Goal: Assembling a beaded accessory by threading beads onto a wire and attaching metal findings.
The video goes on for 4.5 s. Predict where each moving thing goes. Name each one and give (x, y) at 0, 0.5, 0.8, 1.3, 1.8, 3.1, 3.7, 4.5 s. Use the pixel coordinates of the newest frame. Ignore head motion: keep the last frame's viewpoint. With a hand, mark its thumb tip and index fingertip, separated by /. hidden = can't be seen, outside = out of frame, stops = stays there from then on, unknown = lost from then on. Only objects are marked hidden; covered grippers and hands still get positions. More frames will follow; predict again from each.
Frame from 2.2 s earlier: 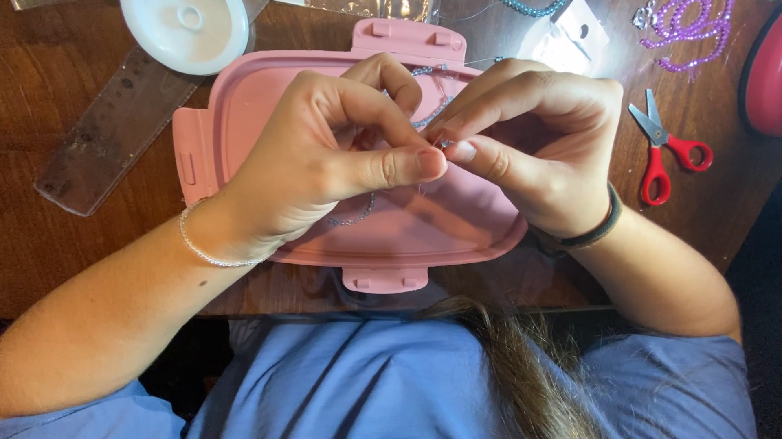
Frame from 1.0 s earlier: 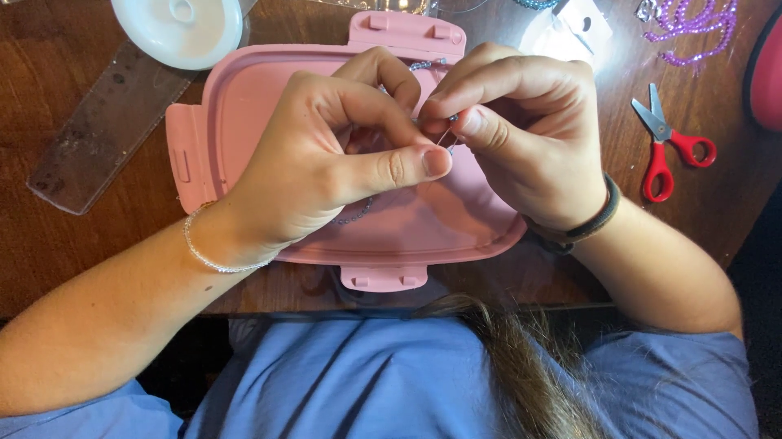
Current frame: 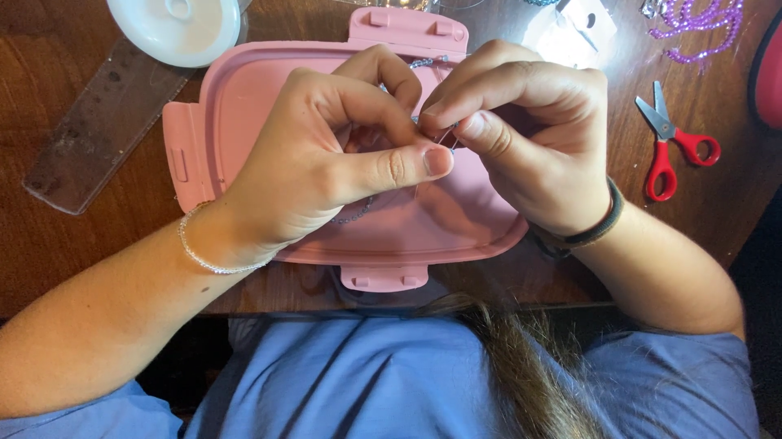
blue-gray beaded strand on thin wire: (422, 104) (422, 106) (421, 107) (423, 107) (426, 105) (441, 106) (416, 100) (420, 101)
left hand: (447, 162)/(426, 166) (448, 164)/(432, 164) (447, 164)/(429, 167) (447, 166)/(429, 166) (447, 147)/(433, 134) (461, 150)/(454, 130) (376, 268)/(377, 242) (413, 213)/(407, 203)
right hand: (460, 118)/(439, 115) (456, 117)/(441, 118) (454, 119)/(440, 120) (450, 115)/(440, 119) (477, 116)/(455, 61) (527, 37)/(496, 51) (488, 44)/(480, 54) (486, 50)/(478, 50)

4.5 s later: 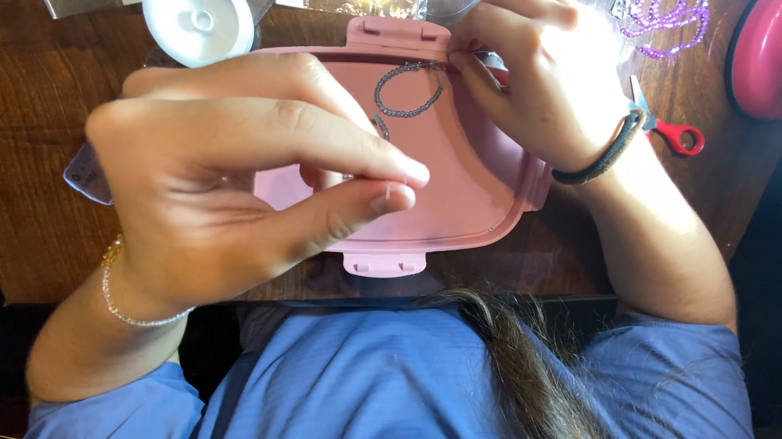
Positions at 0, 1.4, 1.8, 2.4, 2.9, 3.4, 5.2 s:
blue-gray beaded strand on thin wire: (407, 91) (423, 102) (423, 103) (416, 103) (415, 105) (420, 104) (421, 102)
left hand: (392, 166)/(388, 162) (401, 110)/(385, 130) (393, 107)/(384, 126) (422, 90)/(428, 89) (416, 90)/(417, 95) (408, 86)/(412, 93) (408, 85)/(412, 93)
right hand: (469, 53)/(463, 53) (435, 62)/(438, 47) (437, 56)/(434, 52) (421, 65)/(425, 52) outside/(480, 44) (488, 61)/(472, 35) unknown

